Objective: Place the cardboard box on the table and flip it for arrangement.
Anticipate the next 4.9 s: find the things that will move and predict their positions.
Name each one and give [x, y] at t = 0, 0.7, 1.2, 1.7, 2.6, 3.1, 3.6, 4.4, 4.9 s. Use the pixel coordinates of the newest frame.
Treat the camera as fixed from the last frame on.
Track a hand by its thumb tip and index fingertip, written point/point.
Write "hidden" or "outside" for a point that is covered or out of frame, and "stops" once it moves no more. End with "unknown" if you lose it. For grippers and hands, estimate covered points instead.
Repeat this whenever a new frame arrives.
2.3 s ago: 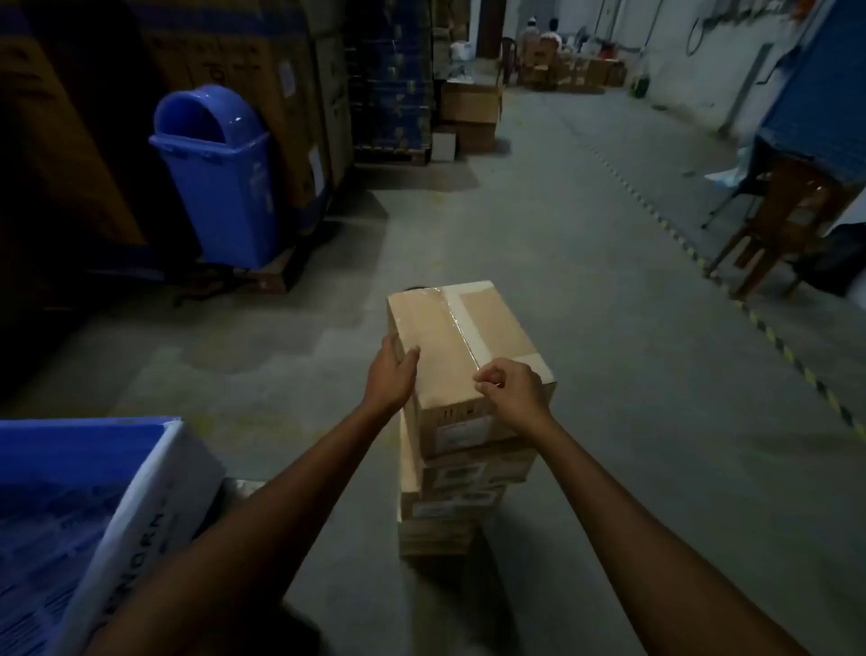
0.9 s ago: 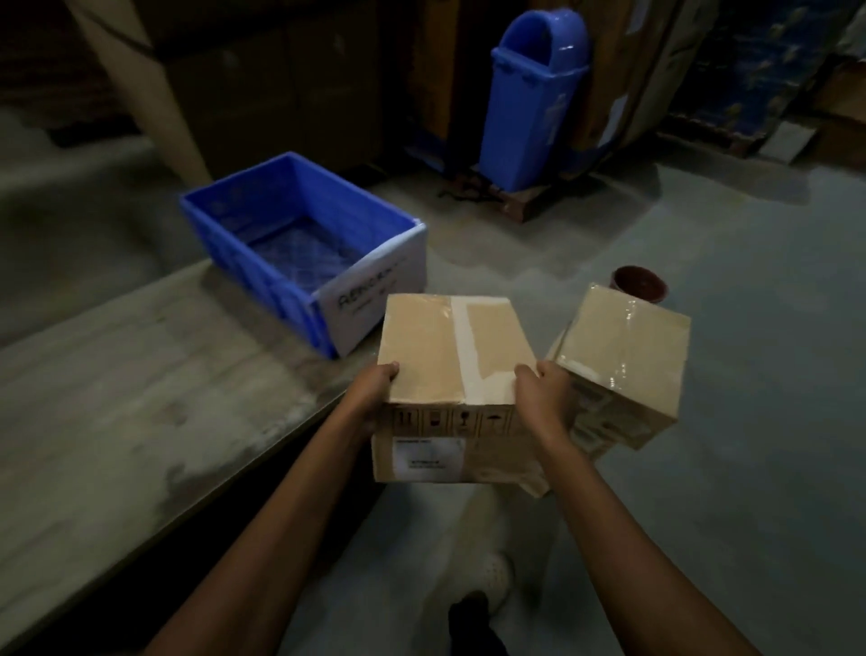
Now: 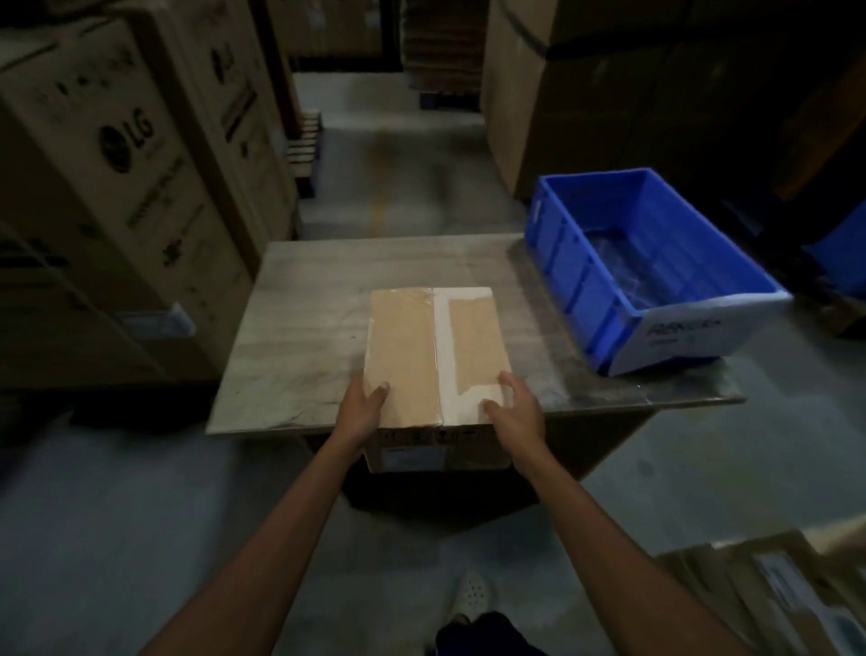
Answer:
taped brown PICO cardboard box: [436, 375] [419, 310] [403, 288] [395, 277] [396, 283] [398, 286] [399, 289] [403, 297] [386, 260]
left hand: [385, 383]/[376, 373] [373, 328]/[353, 315] [360, 303]/[340, 292] [387, 294]/[381, 277] [393, 282]/[383, 258] [391, 269]/[382, 263] [386, 266]/[377, 254] [366, 243]/[341, 235] [326, 173]/[327, 197]
right hand: [484, 404]/[501, 376] [459, 337]/[475, 311] [435, 314]/[454, 291] [402, 302]/[413, 284] [400, 281]/[416, 262] [398, 282]/[416, 270] [399, 273]/[416, 257] [426, 247]/[449, 246] [424, 170]/[443, 184]

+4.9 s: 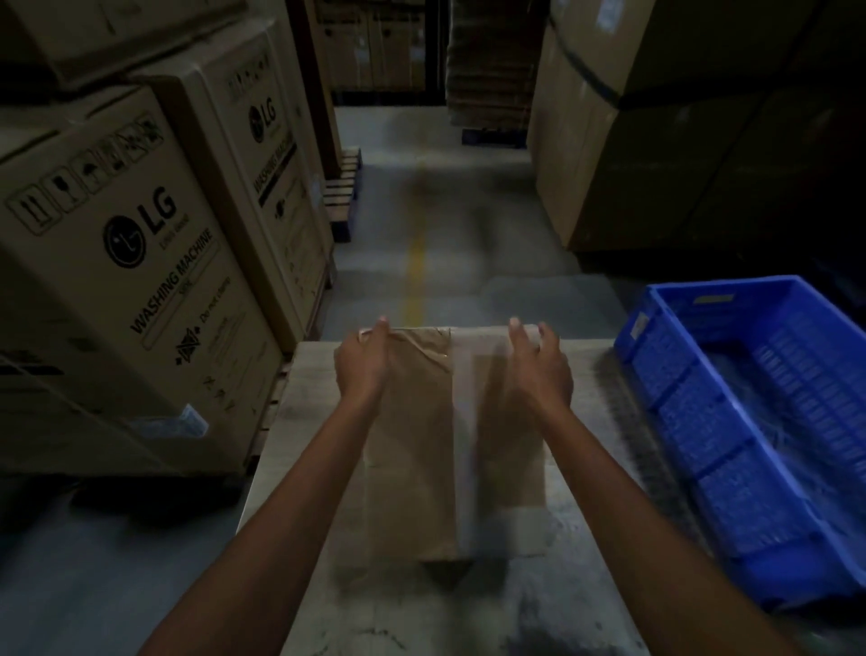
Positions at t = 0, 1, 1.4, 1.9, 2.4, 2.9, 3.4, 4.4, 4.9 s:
taped brown PICO cardboard box: [456, 441] [431, 402] [430, 403] [433, 400] [438, 408] [439, 425] [439, 443] [440, 455] [439, 471]
left hand: [377, 314]/[375, 335] [405, 387]/[405, 376] [425, 372]/[410, 323] [420, 348]/[404, 326] [376, 335]/[356, 312] [374, 414]/[358, 424] [398, 484]/[385, 441] [428, 455]/[420, 415] [427, 442]/[424, 415]
right hand: [517, 319]/[537, 324] [454, 390]/[460, 376] [440, 363]/[457, 331] [443, 355]/[458, 327] [468, 356]/[513, 320] [492, 412]/[516, 416] [480, 483]/[498, 464] [443, 459]/[454, 421] [443, 448]/[455, 421]

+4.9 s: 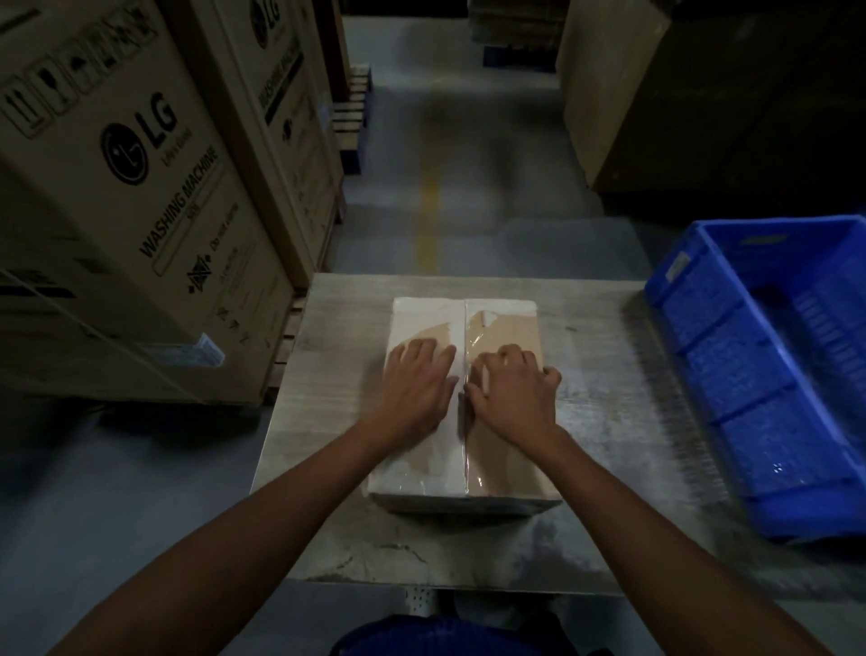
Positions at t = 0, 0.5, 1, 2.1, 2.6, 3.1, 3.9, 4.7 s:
taped brown PICO cardboard box: [464, 403] [464, 404] [465, 405] [467, 337] [467, 337] [463, 340] [460, 341] [461, 360]
left hand: [454, 375]/[449, 347] [459, 348]/[453, 306] [436, 322]/[404, 293] [384, 317]/[379, 297] [446, 343]/[438, 313] [456, 315]/[448, 274] [457, 288]/[434, 245] [405, 350]/[388, 351]
right hand: [470, 380]/[482, 355] [466, 362]/[480, 336] [469, 351]/[509, 308] [537, 326]/[572, 317] [479, 345]/[477, 320] [481, 307]/[487, 273] [470, 296]/[494, 249] [517, 354]/[542, 356]

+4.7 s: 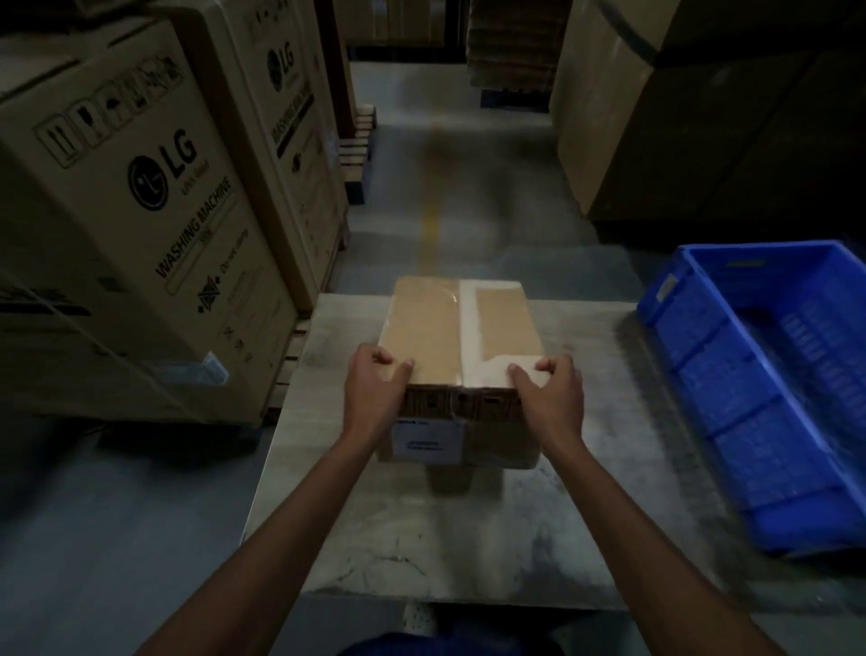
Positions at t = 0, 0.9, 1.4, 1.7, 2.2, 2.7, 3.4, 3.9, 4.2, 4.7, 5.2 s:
taped brown PICO cardboard box: [461, 371] [457, 383] [457, 386] [457, 387] [459, 388] [462, 330] [461, 339] [474, 344] [450, 342] [446, 367] [462, 374]
left hand: [408, 361]/[392, 362] [450, 424]/[445, 391] [449, 387]/[440, 351] [445, 362]/[435, 324] [424, 323]/[380, 310] [390, 242]/[374, 256] [430, 308]/[431, 303] [424, 300]/[386, 249] [417, 233]/[394, 266] [413, 218]/[452, 263] [422, 364]/[411, 340]
right hand: [515, 366]/[538, 368] [455, 431]/[450, 403] [454, 392]/[459, 365] [453, 370]/[461, 341] [477, 333]/[525, 314] [515, 262]/[549, 260] [489, 309]/[490, 301] [549, 283]/[548, 297] [515, 268]/[513, 275] [553, 257]/[524, 276] [510, 395]/[507, 370]

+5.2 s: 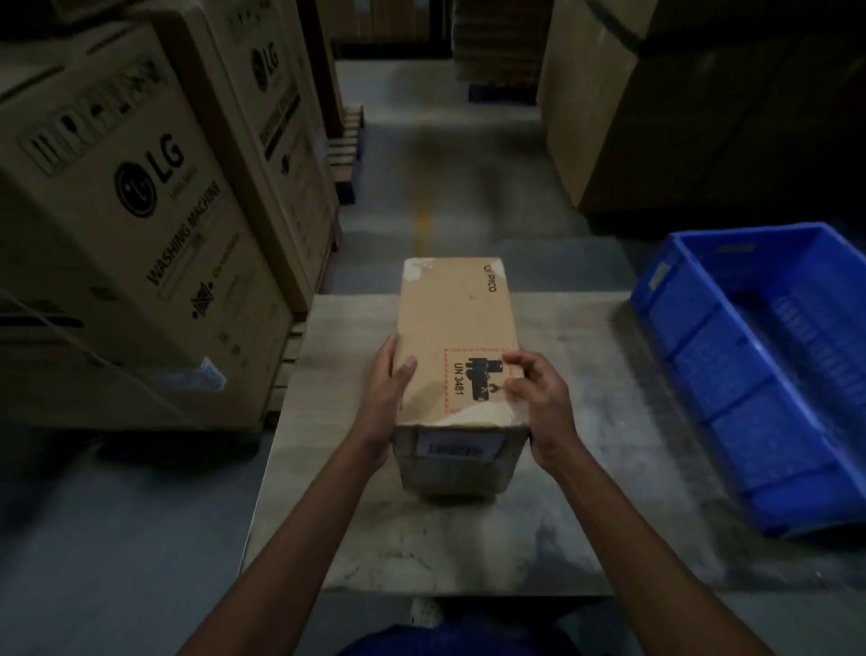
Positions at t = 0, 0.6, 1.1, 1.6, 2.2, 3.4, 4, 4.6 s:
taped brown PICO cardboard box: [459, 369] [455, 370] [458, 373] [459, 376] [457, 376] [466, 345] stops
left hand: [418, 361]/[407, 337] [454, 406]/[444, 359] [449, 346]/[446, 322] [448, 329]/[448, 300] [450, 293]/[441, 277] [415, 322]/[414, 298] [455, 349]/[448, 313] [412, 249]/[431, 278]
right hand: [507, 388]/[504, 364] [469, 404]/[476, 359] [466, 349]/[468, 325] [465, 327]/[471, 315] [465, 300]/[476, 280] [527, 324]/[515, 317] [470, 349]/[476, 323] [512, 272]/[518, 266]

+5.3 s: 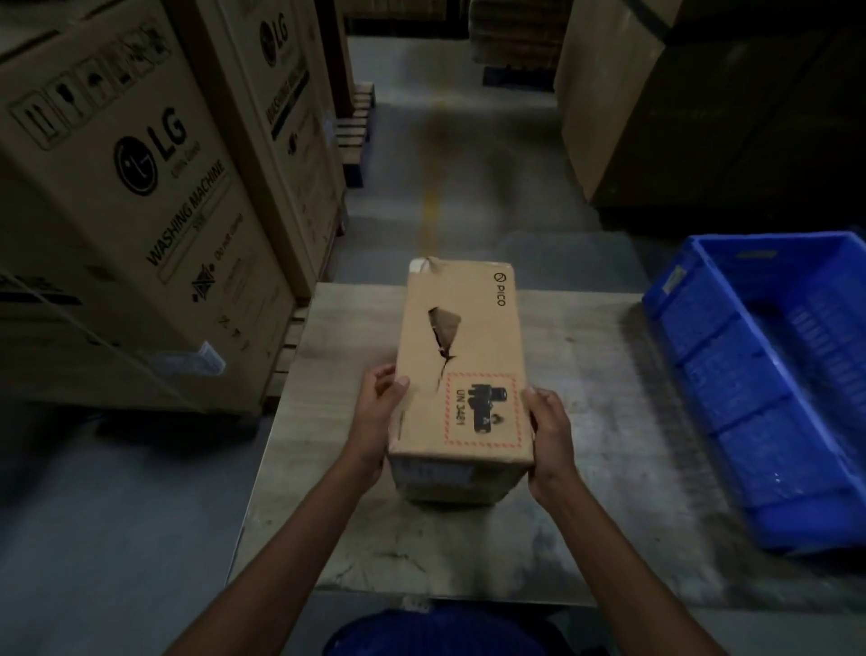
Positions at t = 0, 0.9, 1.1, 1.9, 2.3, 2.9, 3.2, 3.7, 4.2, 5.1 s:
taped brown PICO cardboard box: [461, 379] [456, 377] [458, 379] [456, 381] [465, 360] [479, 341] [441, 334] [428, 339] [732, 189] outside
left hand: [408, 377]/[401, 373] [455, 354]/[453, 340] [454, 305]/[454, 276] [447, 319]/[414, 277] [444, 317]/[434, 299] [430, 306]/[425, 265] [361, 290]/[368, 283] [356, 276]/[364, 272] [683, 65]/[666, 67] outside
right hand: [523, 394]/[518, 404] [450, 378]/[464, 362] [457, 333]/[465, 307] [445, 321]/[482, 270] [483, 294]/[519, 282] [550, 260]/[552, 261] [455, 297]/[475, 287] [506, 290]/[525, 278] outside outside

